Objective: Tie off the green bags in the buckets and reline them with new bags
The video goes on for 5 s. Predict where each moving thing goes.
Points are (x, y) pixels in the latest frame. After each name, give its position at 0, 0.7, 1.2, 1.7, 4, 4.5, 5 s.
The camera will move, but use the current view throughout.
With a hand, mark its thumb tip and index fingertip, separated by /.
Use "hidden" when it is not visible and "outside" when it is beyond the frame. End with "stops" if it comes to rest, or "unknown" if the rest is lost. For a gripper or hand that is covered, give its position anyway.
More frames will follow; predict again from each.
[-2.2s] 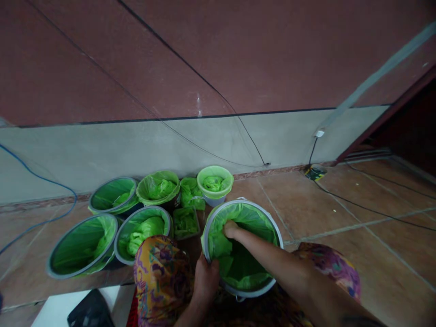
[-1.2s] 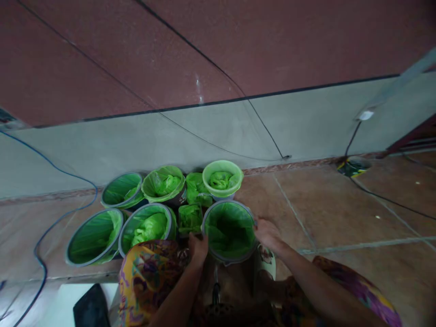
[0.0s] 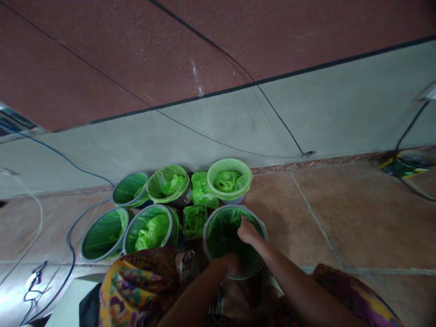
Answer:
grey-rimmed teal bucket lined with a green bag: (234, 241) (238, 253) (242, 263) (243, 262) (245, 264) (248, 265) (243, 257)

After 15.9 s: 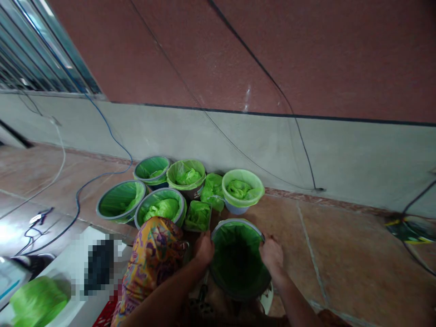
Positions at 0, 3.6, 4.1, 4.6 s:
grey-rimmed teal bucket lined with a green bag: (239, 259) (234, 245) stops
left hand: (210, 242)/(211, 235) (212, 231)/(205, 220) (206, 238)/(207, 235) (210, 234)/(203, 226)
right hand: (264, 243)/(262, 238) (258, 245)/(261, 246) (261, 246)/(261, 246) (267, 235)/(265, 239)

